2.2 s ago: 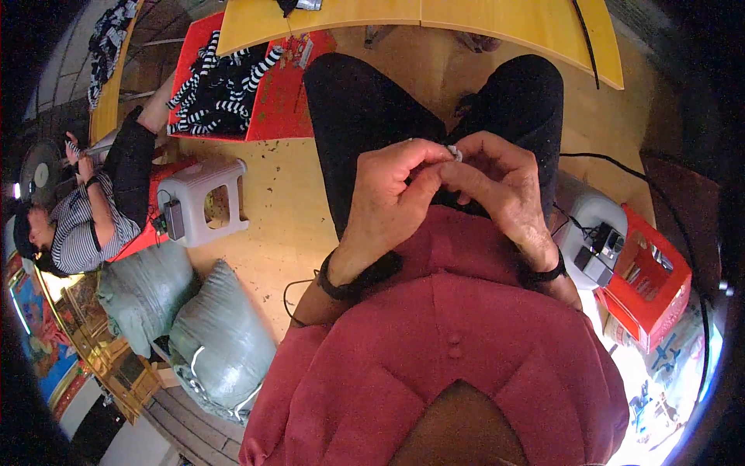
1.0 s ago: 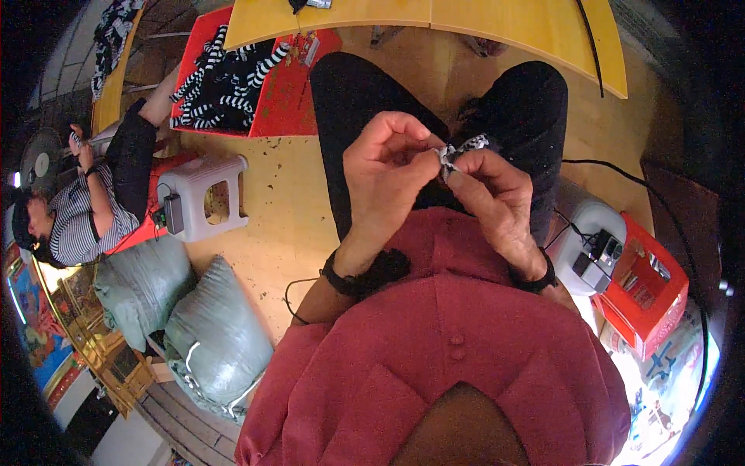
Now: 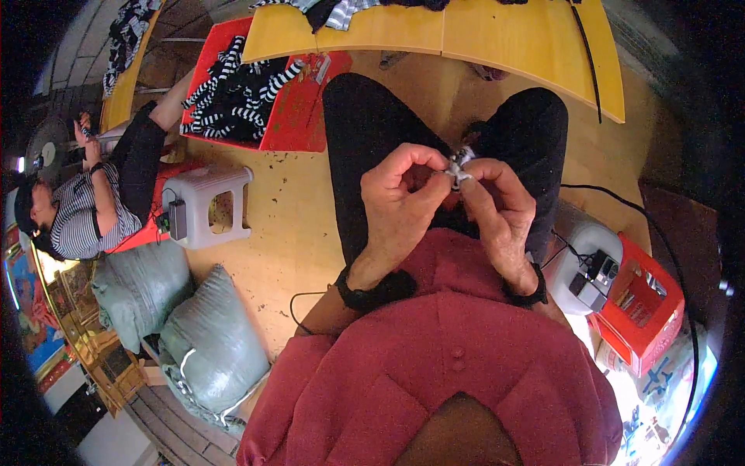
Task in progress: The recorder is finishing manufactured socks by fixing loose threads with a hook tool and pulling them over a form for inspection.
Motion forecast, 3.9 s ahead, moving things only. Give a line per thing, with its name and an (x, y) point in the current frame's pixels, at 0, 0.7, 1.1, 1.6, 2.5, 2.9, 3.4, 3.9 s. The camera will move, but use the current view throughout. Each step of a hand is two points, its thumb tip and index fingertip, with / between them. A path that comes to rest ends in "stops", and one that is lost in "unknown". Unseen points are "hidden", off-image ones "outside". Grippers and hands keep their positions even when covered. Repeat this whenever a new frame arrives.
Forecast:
black and white striped sock: (460, 165) (444, 148) (454, 160) (442, 155) (455, 148) (453, 152) (460, 144) (442, 157)
left hand: (449, 177)/(445, 164) (446, 179)/(423, 165) (449, 183)/(438, 164) (438, 174)/(424, 159) (436, 160)/(425, 147) (437, 185)/(438, 159) (448, 180)/(448, 159) (437, 164)/(434, 151)
right hand: (462, 186)/(466, 182) (468, 184)/(471, 182) (471, 180)/(463, 173) (464, 178)/(462, 175) (465, 169)/(461, 164) (472, 171)/(467, 163) (467, 174)/(469, 169) (464, 172)/(467, 166)

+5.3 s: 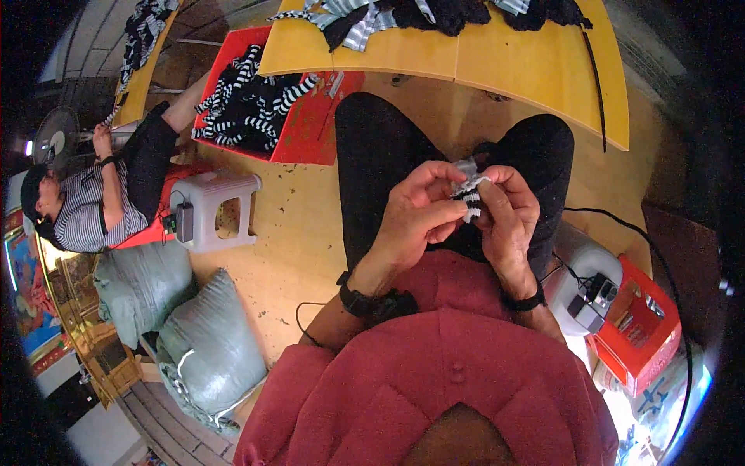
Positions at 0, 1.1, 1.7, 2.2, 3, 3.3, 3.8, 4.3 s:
black and white striped sock: (469, 190) (461, 201) (466, 201) (459, 201) (462, 206) (457, 207) (457, 212) (466, 212)
left hand: (460, 202)/(457, 179) (448, 214)/(449, 199) (448, 198)/(446, 187) (453, 201)/(446, 192) (448, 192)/(449, 190) (446, 193)/(447, 187) (437, 202)/(443, 191) (455, 202)/(455, 186)
right hand: (488, 179)/(485, 178) (478, 183)/(476, 184) (480, 181)/(477, 184) (474, 185)/(473, 189) (475, 176)/(473, 176) (482, 188)/(483, 187) (477, 186)/(476, 186) (481, 203)/(485, 194)

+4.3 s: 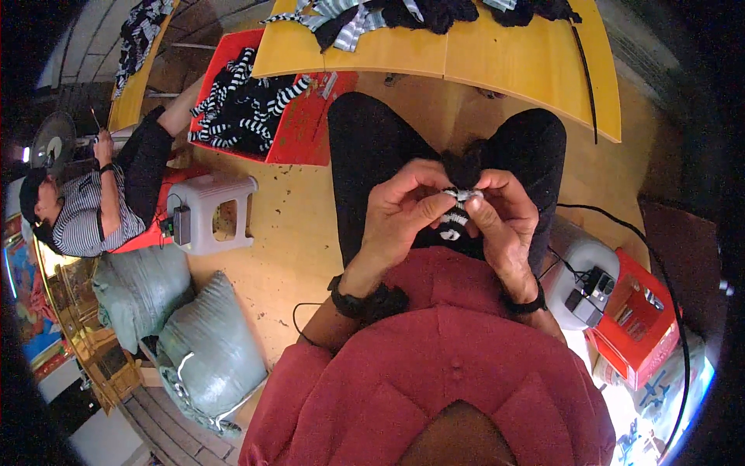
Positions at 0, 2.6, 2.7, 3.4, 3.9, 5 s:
black and white striped sock: (456, 207) (465, 215) (465, 215) (451, 217) (442, 230) (466, 230)
left hand: (445, 197)/(444, 182) (447, 197)/(450, 192) (446, 195)/(448, 190) (440, 191)/(447, 185) (450, 197)/(451, 195) (446, 213)/(446, 203)
right hand: (471, 198)/(475, 189) (484, 196)/(483, 193) (487, 197)/(486, 192) (471, 203)/(472, 198) (462, 218)/(465, 208) (479, 216)/(481, 203)

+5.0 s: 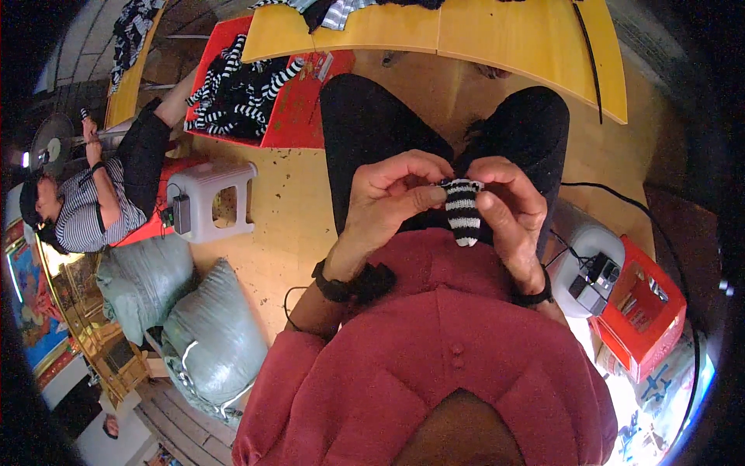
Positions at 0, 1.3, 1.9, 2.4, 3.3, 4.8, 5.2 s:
black and white striped sock: (462, 209) (445, 149) (365, 136) (344, 130) (324, 156) (277, 179) (295, 210)
thin black rod tool: (592, 61) (592, 61) (588, 53) (598, 129) (409, 190) (427, 228) (431, 210)
left hand: (441, 191)/(440, 181) (445, 155)/(451, 121) (341, 96)/(368, 114) (306, 93)/(331, 103) (279, 101)/(296, 101) (279, 152)/(319, 142) (267, 160)/(323, 74)
right hand: (476, 194)/(478, 180) (490, 151)/(484, 157) (590, 64)/(601, 68) (589, 153)/(580, 142) (459, 230)/(450, 207) (445, 247)/(444, 232) (455, 237)/(453, 223)

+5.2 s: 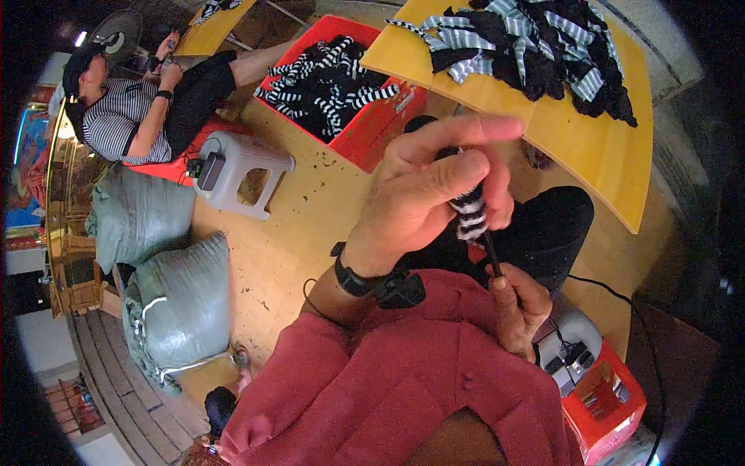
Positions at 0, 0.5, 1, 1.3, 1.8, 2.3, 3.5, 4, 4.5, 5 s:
black and white striped sock: (468, 207) (506, 187) (492, 172) (492, 178) (477, 177) (475, 219) (459, 193) (422, 187) (430, 187) (454, 202)
thin black rod tool: (491, 253) (496, 259) (500, 266) (499, 268) (498, 271) hidden hidden hidden hidden hidden
left hand: (481, 166)/(520, 135) (544, 236)/(553, 219) (525, 177)/(526, 187) (535, 223)/(523, 246) (520, 168)/(504, 205) (499, 188)/(495, 189) (506, 197)/(491, 235) (383, 125)/(417, 154) (421, 159)/(446, 171) (458, 187)/(475, 207)
right hand: (497, 281)/(498, 270) (504, 273)/(502, 268) (497, 281)/(496, 271) (503, 270)/(502, 259) (495, 277)/(493, 268) (491, 271)/(489, 262) (486, 262)/(480, 258) (466, 261)/(460, 250) (463, 268)/(464, 233) (484, 260)/(494, 227)

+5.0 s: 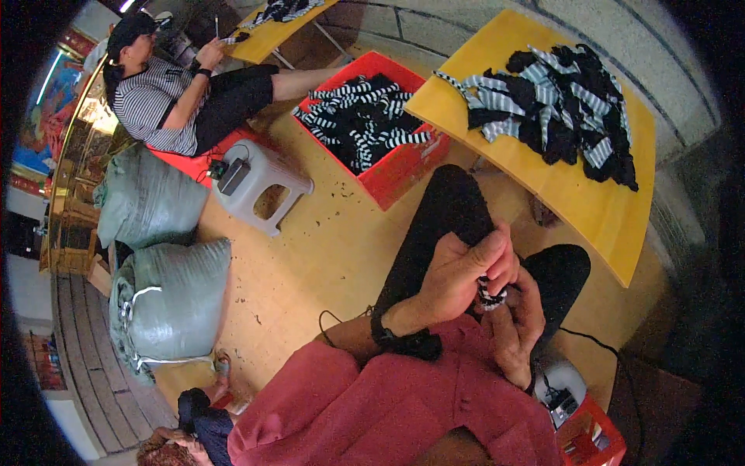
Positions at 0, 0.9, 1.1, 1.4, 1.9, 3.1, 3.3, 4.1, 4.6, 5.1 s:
black and white striped sock: (480, 245) (512, 259) (507, 260) (514, 266) (504, 262) (513, 253) (528, 253) (505, 246) (522, 258) (506, 256)
left hand: (492, 232)/(500, 249) (506, 234)/(539, 211) (491, 216)/(515, 191) (514, 240)/(513, 211) (514, 231)/(520, 211) (506, 207)/(502, 184) (513, 218)/(507, 197) (524, 205)/(539, 208) (553, 271)/(549, 293) (505, 191)/(535, 192)
right hand: (495, 298)/(507, 270) (514, 313)/(502, 295) (510, 315)/(501, 293) (508, 318)/(513, 284) (509, 318)/(504, 284) (509, 310)/(504, 298) (513, 313)/(507, 302) (507, 305)/(518, 283) (514, 316)/(512, 284) (508, 313)/(517, 284)

